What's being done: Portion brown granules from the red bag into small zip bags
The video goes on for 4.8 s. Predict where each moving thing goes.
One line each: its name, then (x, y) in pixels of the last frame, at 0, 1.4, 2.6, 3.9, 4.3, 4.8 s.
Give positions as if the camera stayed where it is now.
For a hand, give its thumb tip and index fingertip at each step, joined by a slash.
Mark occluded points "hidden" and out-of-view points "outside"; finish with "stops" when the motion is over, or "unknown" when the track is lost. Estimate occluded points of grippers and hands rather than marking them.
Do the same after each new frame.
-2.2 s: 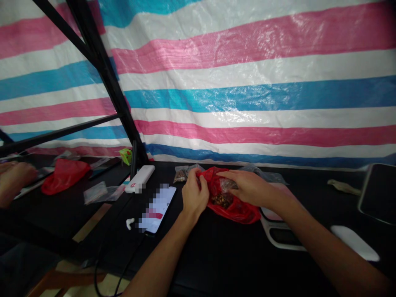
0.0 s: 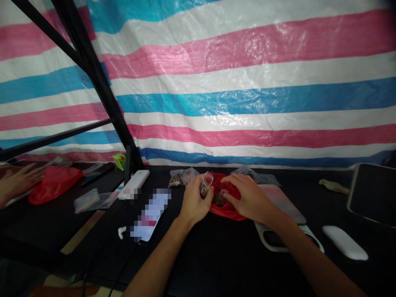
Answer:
small clear zip bag of granules: (205, 186) (208, 189) (210, 189) (207, 188) (218, 192) (276, 204)
left hand: (211, 188)/(210, 178) (210, 195)/(211, 187) (211, 191)/(213, 186) (208, 190)/(212, 186) (223, 199)/(218, 184) (207, 184)/(210, 179)
right hand: (226, 193)/(221, 185) (232, 197)/(221, 188) (236, 179)/(230, 176) (225, 192)/(218, 186) (227, 185)/(223, 187) (259, 186)/(260, 190)

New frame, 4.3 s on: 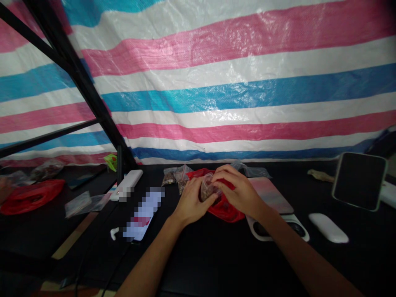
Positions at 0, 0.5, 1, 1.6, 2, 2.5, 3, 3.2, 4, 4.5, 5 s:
small clear zip bag of granules: (209, 187) (265, 196) (262, 197) (262, 197) (253, 187) (214, 184) (238, 174) (259, 182) (263, 192) (263, 192) (260, 187)
red plastic bag of granules: (222, 201) (222, 201) (222, 201) (222, 201) (222, 201) (222, 201) (222, 201) (222, 201) (221, 195) (218, 194) (224, 197)
left hand: (215, 194)/(210, 180) (199, 181)/(202, 175) (197, 182)/(197, 174) (193, 183)/(197, 183) (190, 181)/(195, 183) (191, 182)/(196, 182) (192, 182)/(197, 183) (191, 182)/(196, 183) (204, 205)/(215, 200) (208, 204)/(214, 206) (206, 194)/(215, 191)
right hand: (217, 180)/(213, 183) (249, 180)/(250, 184) (272, 162)/(267, 165) (255, 182)/(250, 163) (250, 194)/(245, 175) (216, 188)/(206, 173) (235, 177)/(229, 165) (252, 186)/(245, 172) (272, 170)/(269, 161) (263, 181)/(257, 170) (253, 190)/(247, 173)

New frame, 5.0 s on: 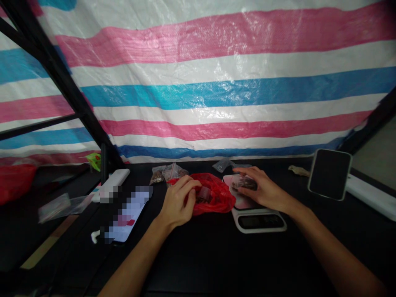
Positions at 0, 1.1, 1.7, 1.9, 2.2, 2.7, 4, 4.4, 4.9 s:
small clear zip bag of granules: (245, 183) (204, 197) (202, 193) (202, 194) (203, 195) (204, 195) (158, 171) (159, 175) (159, 175)
small clear zip bag: (222, 165) (222, 165) (222, 165) (222, 165) (222, 165) (222, 165) (222, 165) (208, 172) (189, 181)
red plastic bag of granules: (209, 194) (198, 198) stops
left hand: (193, 191)/(202, 188) (200, 184)/(203, 182) (204, 185)/(201, 180) (204, 184)/(202, 181) (203, 183)/(203, 185) (204, 185)/(204, 188) (170, 174)/(174, 166) (178, 180)/(184, 177) (196, 186)/(193, 168)
right hand: (239, 186)/(233, 170) (201, 186)/(202, 184) (207, 181)/(210, 174) (207, 181)/(209, 176) (207, 182)/(208, 174) (204, 184)/(206, 176) (224, 166)/(221, 170) (216, 163)/(212, 164) (201, 181)/(190, 175)

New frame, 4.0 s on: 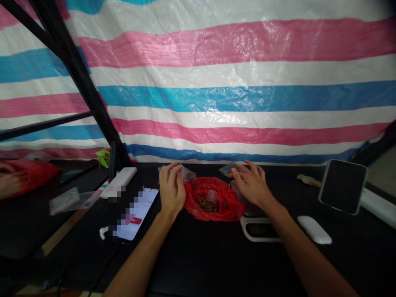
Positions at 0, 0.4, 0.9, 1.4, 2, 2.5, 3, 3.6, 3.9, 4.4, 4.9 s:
small clear zip bag: (227, 170) (214, 176) (198, 184) (201, 185) (188, 202) (180, 207) (174, 208) (195, 192) (195, 195) stops
small clear plastic scoop cup: (212, 197) (212, 197) (211, 197) (211, 197) (210, 202) (206, 204) (205, 200) (207, 189) (206, 190) (201, 193) (199, 193)
red plastic bag of granules: (213, 200) (213, 200) (213, 200) (213, 200) (211, 205) (208, 207) (206, 205) (210, 211) stops
left hand: (179, 175)/(183, 167) (186, 182)/(193, 180) (204, 189)/(202, 171) (198, 192)/(203, 179) (195, 203)/(187, 205) (190, 208)/(186, 201) (186, 205)/(186, 201) (204, 194)/(203, 187) (201, 197)/(199, 191) (204, 199)/(201, 191) (201, 198)/(201, 187)
right hand: (232, 171)/(229, 175) (224, 167)/(220, 168) (211, 185)/(201, 178) (215, 186)/(208, 186) (215, 204)/(206, 200) (210, 209)/(202, 204) (208, 206)/(202, 198) (211, 194)/(206, 183) (209, 197)/(202, 186) (204, 201)/(197, 188) (203, 196)/(195, 190)

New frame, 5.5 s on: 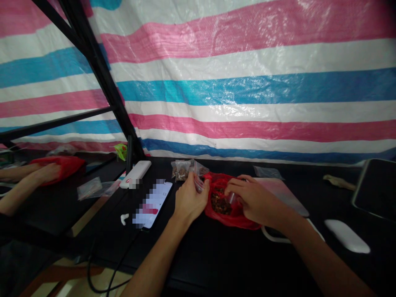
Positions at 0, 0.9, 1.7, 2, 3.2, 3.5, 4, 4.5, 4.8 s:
small clear zip bag: (198, 181) (198, 195) (201, 194) (199, 195) (208, 190) (209, 193) (200, 187) (194, 188) (198, 192)
small clear plastic scoop cup: (233, 198) (231, 200) (225, 198) (222, 196) (214, 188) (215, 192) (224, 197) stops
red plastic bag of granules: (229, 203) (228, 200) (230, 200) (229, 201) (226, 201) (226, 201) (226, 201) (224, 195) (228, 195)
left hand: (207, 180)/(200, 182) (206, 185)/(209, 179) (210, 187)/(214, 180) (211, 185)/(214, 181) (218, 193)/(216, 189) (217, 198)/(216, 191) (214, 192)/(202, 187) (203, 186)/(197, 185) (212, 190)/(205, 188)
right hand: (246, 202)/(226, 200) (240, 206)/(231, 202) (230, 205)/(227, 199) (226, 201)/(222, 192) (222, 194)/(205, 188) (215, 198)/(211, 187) (234, 200)/(225, 197) (233, 202)/(227, 197) (231, 200)/(228, 195)

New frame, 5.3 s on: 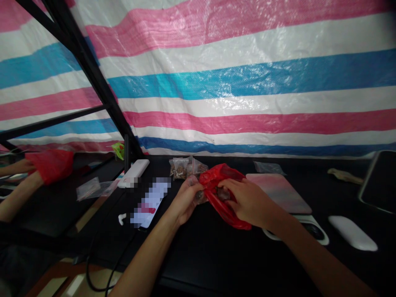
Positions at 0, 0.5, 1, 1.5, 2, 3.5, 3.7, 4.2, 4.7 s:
small clear zip bag: (197, 191) (193, 182) (207, 190) (208, 191) (202, 187) (200, 185) (195, 182) (195, 184) (197, 194)
small clear plastic scoop cup: (223, 194) (219, 190) (216, 187) (213, 189) (231, 193) (227, 189) (227, 189) (222, 191) (228, 191)
left hand: (208, 187)/(205, 182) (202, 181)/(197, 179) (215, 191)/(214, 184) (221, 190)/(217, 183) (214, 189)/(204, 186) (218, 191)/(204, 183) (208, 189)/(200, 183) (209, 188)/(199, 183) (206, 181)/(201, 182)
right hand: (230, 199)/(220, 191) (226, 195)/(220, 186) (223, 189)/(207, 181) (226, 190)/(207, 180) (238, 193)/(229, 191) (235, 191)/(227, 189) (233, 190)/(227, 188) (230, 192)/(224, 188) (231, 195)/(224, 189)

